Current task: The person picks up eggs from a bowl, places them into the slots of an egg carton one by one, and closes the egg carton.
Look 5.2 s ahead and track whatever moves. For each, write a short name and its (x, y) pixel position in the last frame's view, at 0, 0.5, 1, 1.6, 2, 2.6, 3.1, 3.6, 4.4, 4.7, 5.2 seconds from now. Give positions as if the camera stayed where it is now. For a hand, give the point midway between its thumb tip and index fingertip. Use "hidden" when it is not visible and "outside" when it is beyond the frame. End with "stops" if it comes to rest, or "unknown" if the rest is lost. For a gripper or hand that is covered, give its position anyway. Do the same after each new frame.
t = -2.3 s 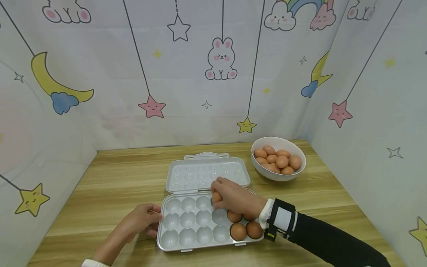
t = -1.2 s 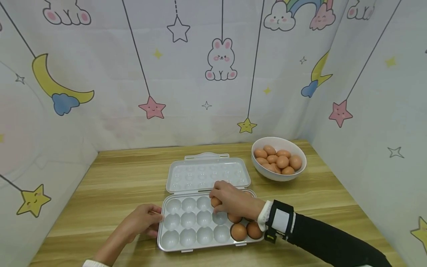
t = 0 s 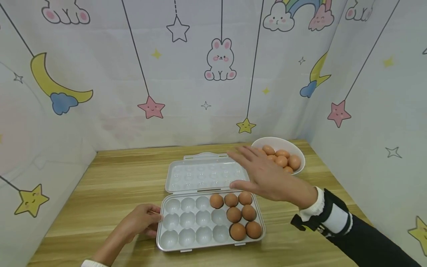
brown egg: (281, 161) (281, 161) (281, 161) (281, 161) (281, 161) (279, 161) (279, 162) (280, 160) (284, 137) (279, 136) (262, 144)
right hand: (225, 168) (253, 146) (268, 138) (270, 142) (271, 146) (268, 157) (269, 163) (268, 160) (274, 136) (269, 134) (253, 144)

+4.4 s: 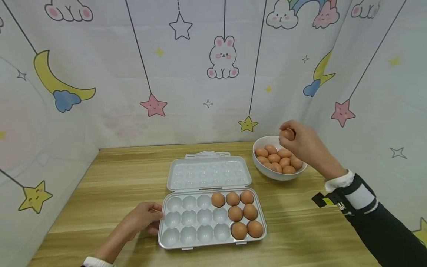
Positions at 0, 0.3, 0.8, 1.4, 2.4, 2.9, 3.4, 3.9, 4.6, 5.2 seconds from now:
brown egg: (287, 136) (281, 134) (264, 143) (243, 169) (222, 210) (220, 214) stops
right hand: (276, 134) (272, 133) (255, 142) (234, 169) (215, 209) (213, 215) (213, 216) (214, 211) (238, 176) (275, 144)

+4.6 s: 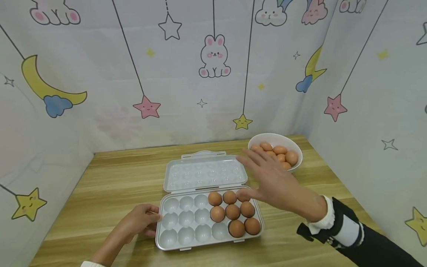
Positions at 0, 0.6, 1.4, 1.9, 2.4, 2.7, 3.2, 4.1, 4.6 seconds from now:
brown egg: (292, 157) (292, 157) (292, 157) (292, 157) (290, 156) (288, 156) (287, 156) (289, 154) (288, 139)
right hand: (233, 174) (268, 141) (283, 137) (280, 146) (283, 152) (283, 154) (282, 158) (281, 154) (280, 139)

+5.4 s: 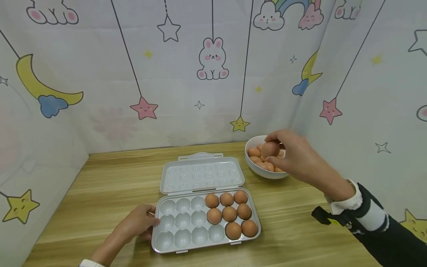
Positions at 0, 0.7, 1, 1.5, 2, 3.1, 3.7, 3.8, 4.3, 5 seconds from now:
brown egg: (270, 151) (245, 179) (233, 195) (221, 221) (216, 230) (216, 233) stops
right hand: (263, 151) (240, 182) (228, 199) (215, 223) (210, 230) (210, 234) (221, 204) (225, 199) (247, 164) (265, 145)

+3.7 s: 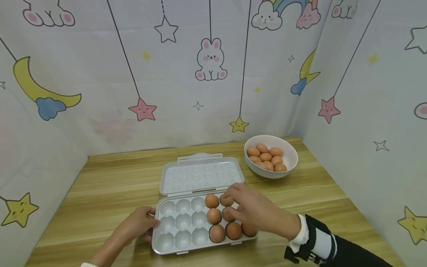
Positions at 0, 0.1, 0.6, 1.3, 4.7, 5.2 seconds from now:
brown egg: (280, 168) (280, 168) (280, 168) (280, 168) (276, 161) (265, 148)
right hand: (222, 205) (226, 199) (247, 164) (264, 145) (270, 152) (254, 148)

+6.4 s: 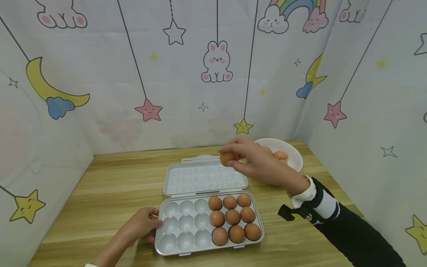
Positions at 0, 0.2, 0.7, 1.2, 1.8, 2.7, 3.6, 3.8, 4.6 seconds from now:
brown egg: (229, 158) (222, 164) (210, 175) (204, 185) (202, 197) (200, 204) stops
right hand: (220, 159) (214, 165) (202, 175) (198, 185) (194, 198) (193, 205) (195, 195) (198, 192) (227, 164)

